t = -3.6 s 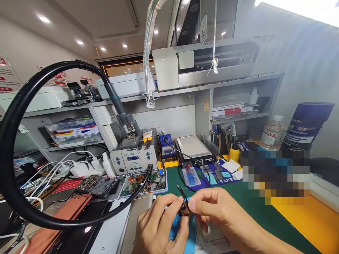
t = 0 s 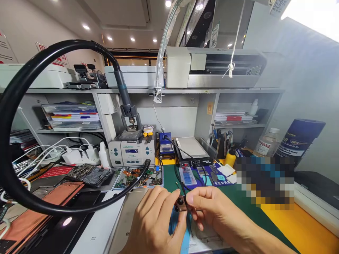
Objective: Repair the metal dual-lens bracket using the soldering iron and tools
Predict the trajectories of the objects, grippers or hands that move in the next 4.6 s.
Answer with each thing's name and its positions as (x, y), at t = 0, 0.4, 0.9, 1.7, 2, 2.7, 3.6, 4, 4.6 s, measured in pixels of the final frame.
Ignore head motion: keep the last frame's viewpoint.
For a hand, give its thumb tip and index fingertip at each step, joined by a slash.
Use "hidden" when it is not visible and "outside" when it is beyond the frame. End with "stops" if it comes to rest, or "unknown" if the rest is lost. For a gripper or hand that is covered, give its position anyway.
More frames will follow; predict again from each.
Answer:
metal dual-lens camera bracket with flex cables: (181, 204) (180, 203) (183, 203) (183, 205) (183, 206) (185, 211) (186, 211) (191, 216) (191, 218)
left hand: (177, 208)/(182, 195) (177, 207)/(183, 197) (177, 206)/(182, 194) (175, 208)/(181, 198) (174, 209)/(180, 199) (175, 213)/(183, 203) (177, 213)/(185, 203) (178, 222)/(190, 212) (179, 222)/(190, 211)
right hand: (187, 195)/(186, 206) (187, 196)/(188, 207) (190, 199)/(192, 209) (186, 203)/(187, 205) (187, 204)/(186, 205) (192, 210)/(194, 212) (192, 207)/(190, 211) (191, 197)/(190, 199) (193, 196)/(195, 203)

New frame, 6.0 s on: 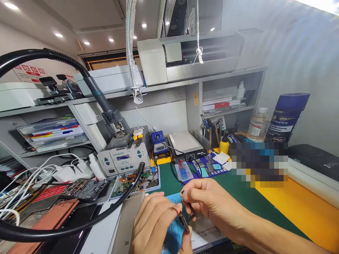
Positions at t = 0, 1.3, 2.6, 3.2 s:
metal dual-lens camera bracket with flex cables: (184, 217) (180, 212) (174, 213) (172, 211)
left hand: (174, 225)/(183, 212) (171, 220)/(178, 208) (169, 215)/(172, 202) (168, 217)/(169, 201)
right hand: (183, 199)/(184, 200) (181, 192)/(185, 201) (189, 210)/(190, 216) (188, 209)/(191, 215)

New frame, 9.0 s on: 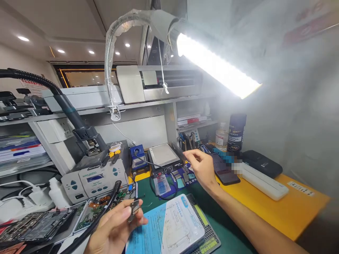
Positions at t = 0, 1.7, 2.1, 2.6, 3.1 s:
metal dual-lens camera bracket with flex cables: (134, 209) (118, 212) stops
perforated metal tweezers: hidden hidden hidden (190, 128) (180, 167)
left hand: (134, 204)/(141, 202) (118, 208)/(125, 207) stops
right hand: (185, 154)/(183, 158) (190, 127)/(192, 125) (189, 132)/(192, 131) (188, 121)/(190, 121) (179, 154)/(180, 153)

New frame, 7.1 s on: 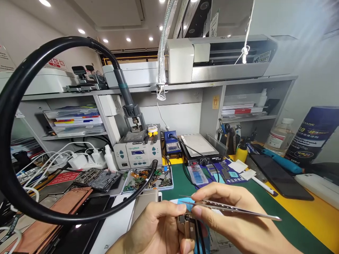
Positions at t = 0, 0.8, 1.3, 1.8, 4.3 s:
metal dual-lens camera bracket with flex cables: (186, 222) (195, 195) (191, 197) (187, 196) (194, 208)
perforated metal tweezers: (230, 209) (230, 195) (234, 211) (231, 214) (224, 190)
right hand: (195, 206)/(192, 204) (202, 182)/(200, 182) (198, 184)/(197, 185) (195, 188)/(197, 189) (208, 192)/(203, 197)

